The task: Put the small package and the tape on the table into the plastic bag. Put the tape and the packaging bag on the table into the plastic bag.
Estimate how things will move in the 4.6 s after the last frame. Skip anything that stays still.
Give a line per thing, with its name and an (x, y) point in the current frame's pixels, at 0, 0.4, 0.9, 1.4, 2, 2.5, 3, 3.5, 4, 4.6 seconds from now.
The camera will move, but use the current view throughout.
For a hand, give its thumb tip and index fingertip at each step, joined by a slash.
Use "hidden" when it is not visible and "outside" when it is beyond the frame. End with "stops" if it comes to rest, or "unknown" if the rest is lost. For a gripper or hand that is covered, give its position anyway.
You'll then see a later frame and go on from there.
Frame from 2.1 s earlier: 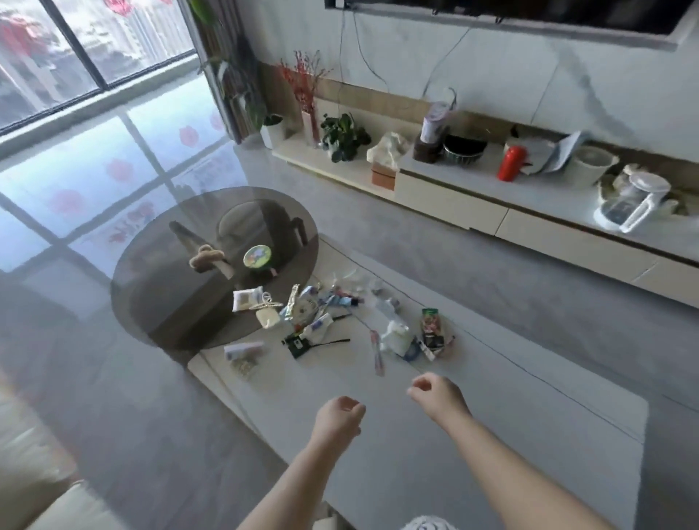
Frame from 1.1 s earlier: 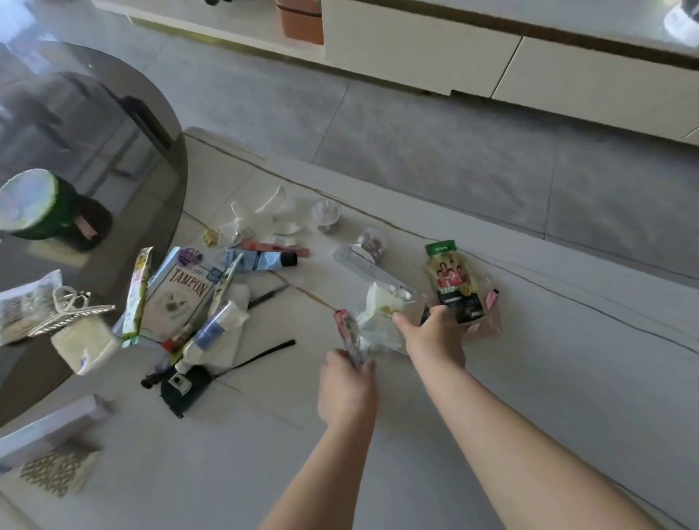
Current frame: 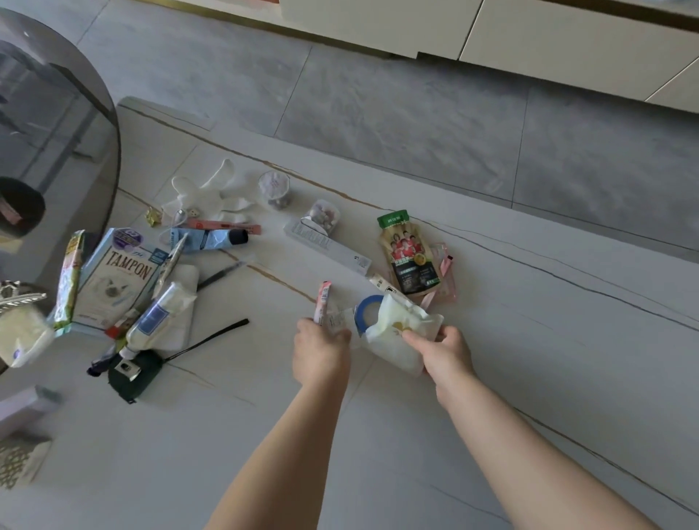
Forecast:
slim pink packet with clear wrapper: (321, 308) (297, 334) (271, 357) outside hidden hidden hidden hidden hidden hidden
white soft pouch: (400, 332) (394, 309) (395, 335) outside hidden hidden hidden hidden hidden hidden
left hand: (340, 330)/(321, 330) (316, 352)/(313, 360) (303, 366)/(298, 368) outside unknown
right hand: (402, 330)/(417, 331) (396, 305)/(414, 305) (391, 330)/(406, 324) outside/(318, 511) unknown

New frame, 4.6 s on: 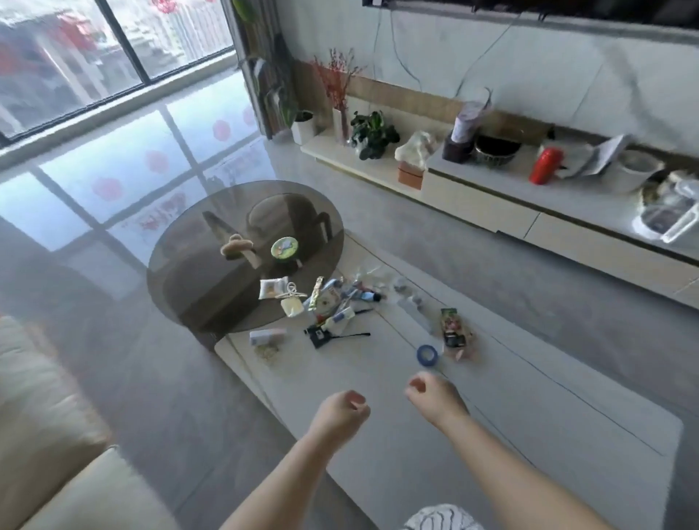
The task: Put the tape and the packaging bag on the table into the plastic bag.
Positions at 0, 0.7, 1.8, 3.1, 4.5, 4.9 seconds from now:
blue tape roll: (427, 355) (427, 355) (426, 357) (348, 386) outside outside
green-topped printed package: (452, 328) (452, 328) (458, 333) (392, 376) outside outside
left hand: (367, 405)/(365, 400) (435, 349)/(430, 342) (433, 360)/(424, 344) (348, 370)/(348, 375) outside outside
right hand: (408, 389)/(408, 386) (458, 348)/(463, 346) (456, 336)/(465, 340) (401, 364)/(402, 368) outside outside

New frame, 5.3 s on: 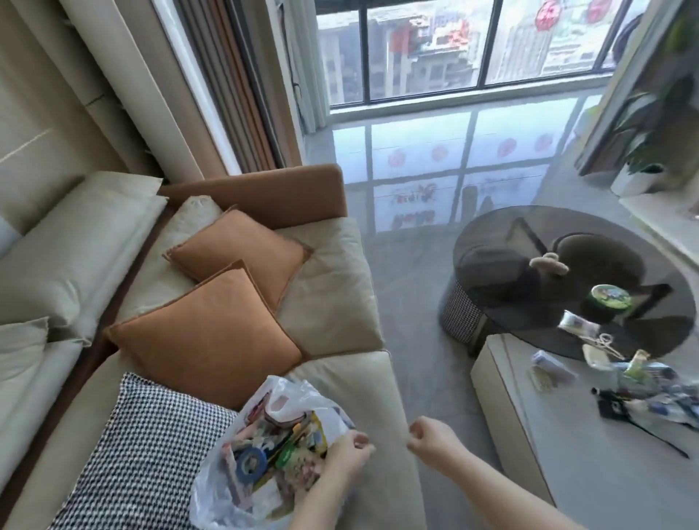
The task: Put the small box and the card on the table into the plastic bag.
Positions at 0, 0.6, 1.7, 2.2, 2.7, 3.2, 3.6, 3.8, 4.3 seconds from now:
long grey-white box: outside outside outside outside outside outside outside outside (693, 443)
left hand: (374, 447)/(371, 443) (651, 493)/(633, 481) outside outside outside outside outside outside outside/(692, 457)
right hand: (412, 438)/(413, 435) (698, 505)/(688, 495) outside outside outside outside outside outside outside

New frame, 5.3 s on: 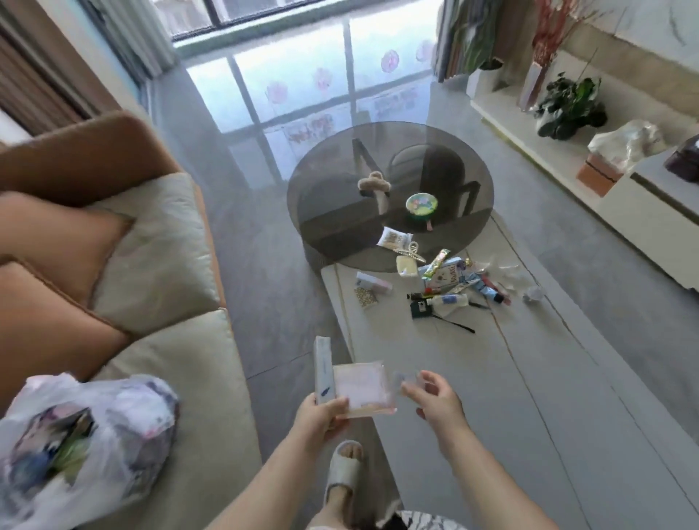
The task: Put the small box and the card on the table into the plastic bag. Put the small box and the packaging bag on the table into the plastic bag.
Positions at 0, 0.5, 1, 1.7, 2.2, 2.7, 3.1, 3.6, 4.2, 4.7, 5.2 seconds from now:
long grey-white box: (323, 369) (112, 442) outside (11, 474) (3, 485) stops
pink square card pack: (363, 388) (171, 427) (37, 481) (64, 462) stops
small clear container: (408, 384) (197, 392) (2, 464) (55, 449) hidden hidden hidden hidden hidden hidden hidden
long lavender box: (374, 283) (374, 283) (374, 283) (374, 283) (374, 283) (374, 283) (374, 283) (374, 283) (371, 284) (332, 290) (336, 293)
pale yellow square packet: (406, 266) (406, 266) (406, 266) (406, 266) (406, 266) (406, 266) (406, 266) (406, 266) (405, 267) (381, 282) (359, 294)
left hand: (349, 402)/(341, 396) (142, 465)/(141, 454) outside (14, 494)/outside (43, 454)/(54, 446) (194, 370)/(201, 365) (314, 322)/(314, 323) (351, 288)/(348, 287) (363, 282)/(356, 280) (326, 292)/(325, 298) (330, 294)/(331, 300)
right hand: (402, 384)/(416, 372) (189, 399)/(209, 383) (3, 460)/(32, 449) (56, 442)/(70, 437) (74, 420)/(95, 416) (232, 355)/(238, 355) (354, 302)/(355, 303) (392, 281)/(393, 284) (405, 271)/(409, 279) (382, 289)/(384, 290) (360, 299)/(367, 300)

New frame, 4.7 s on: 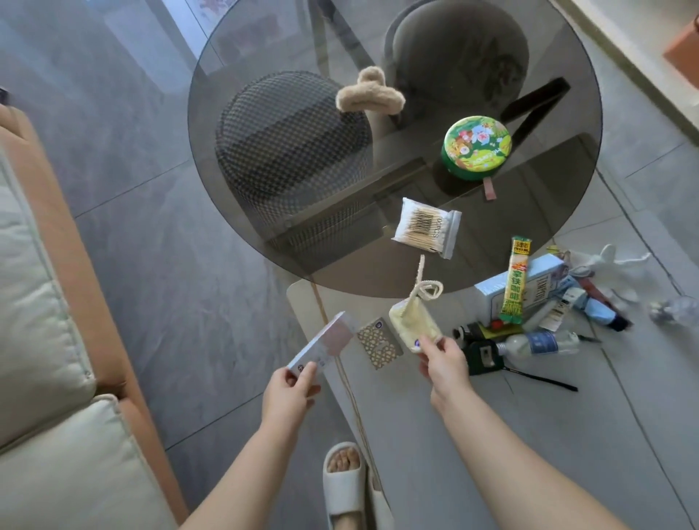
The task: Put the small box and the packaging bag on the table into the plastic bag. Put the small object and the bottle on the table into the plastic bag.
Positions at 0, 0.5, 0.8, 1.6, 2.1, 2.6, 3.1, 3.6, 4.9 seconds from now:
long lavender box: (321, 348) (328, 345) (321, 359) outside outside outside outside outside hidden
pale yellow square packet: (415, 323) (372, 340) (369, 351) (240, 503) outside outside outside stops
dot-patterned small packet: (379, 343) (381, 332) (385, 346) (235, 496) outside outside outside outside hidden
left hand: (312, 362)/(311, 371) (319, 361)/(322, 365) (312, 378)/(317, 382) outside outside outside outside outside (444, 353)/(423, 330)
right hand: (419, 337)/(420, 335) (374, 349)/(389, 350) (365, 364)/(381, 364) outside/(254, 493) outside outside outside outside (550, 335)/(549, 320)

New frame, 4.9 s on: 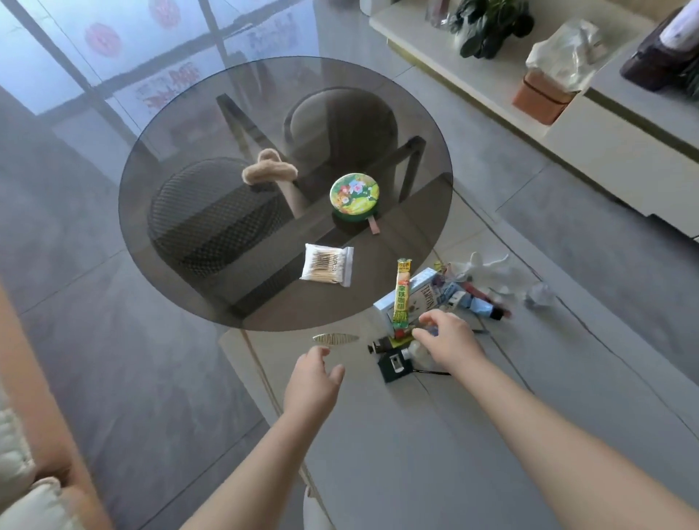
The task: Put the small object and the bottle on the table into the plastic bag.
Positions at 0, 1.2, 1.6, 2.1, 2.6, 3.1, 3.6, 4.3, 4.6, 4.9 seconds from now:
metal hair claw clip: (335, 339) (374, 383) (385, 380) (392, 389) (331, 444) outside hidden hidden hidden hidden
dark green tape measure with strap: (395, 365) (395, 365) (394, 360) (398, 373) (336, 412) outside hidden hidden hidden outside
white bottle with blue label: (419, 348) (424, 357) (448, 366) (438, 384) (403, 396) outside hidden hidden hidden outside
green and yellow stick sachet: (402, 296) (430, 345) (457, 355) (452, 371) (426, 381) outside hidden hidden hidden outside
left hand: (339, 360)/(326, 346) (368, 359)/(355, 376) (402, 357)/(376, 361) (405, 369)/(379, 369) (342, 412)/(337, 412) outside unknown
right hand: (415, 328)/(418, 317) (422, 369)/(436, 357) (443, 373)/(456, 379) (433, 382)/(439, 389) (398, 399)/(401, 391) outside unknown

